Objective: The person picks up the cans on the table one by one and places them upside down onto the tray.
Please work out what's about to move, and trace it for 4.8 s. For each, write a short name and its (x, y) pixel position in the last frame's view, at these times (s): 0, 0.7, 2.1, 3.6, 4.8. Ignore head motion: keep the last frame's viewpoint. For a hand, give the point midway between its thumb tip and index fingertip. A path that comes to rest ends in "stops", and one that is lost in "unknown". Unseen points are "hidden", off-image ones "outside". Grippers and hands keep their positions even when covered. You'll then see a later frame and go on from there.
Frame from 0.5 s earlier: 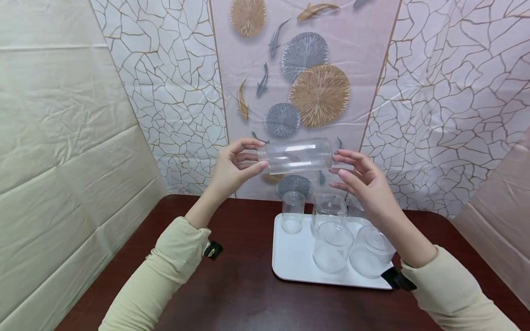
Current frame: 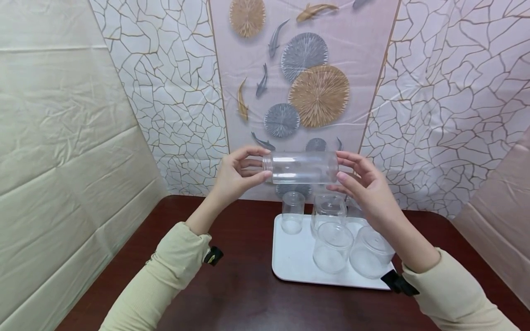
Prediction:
tall narrow clear plastic jar: (301, 168) (302, 175) (307, 193) (309, 205) (303, 211)
left hand: (274, 164) (276, 172) (274, 200) (280, 243) (281, 247)
right hand: (340, 163) (337, 164) (330, 171) (313, 185) (303, 192)

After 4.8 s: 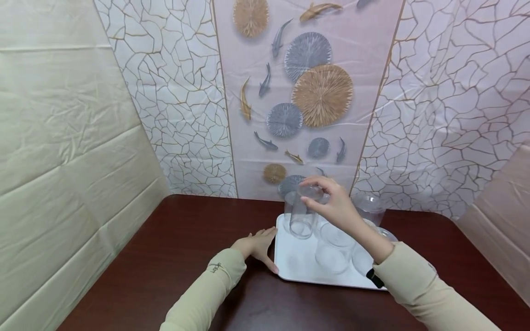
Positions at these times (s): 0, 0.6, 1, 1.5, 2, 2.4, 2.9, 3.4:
tall narrow clear plastic jar: (306, 211) (301, 216) (298, 223) (294, 234) (294, 240) stops
right hand: (305, 192) (299, 199) (295, 207) (292, 216) (291, 221) (292, 224) stops

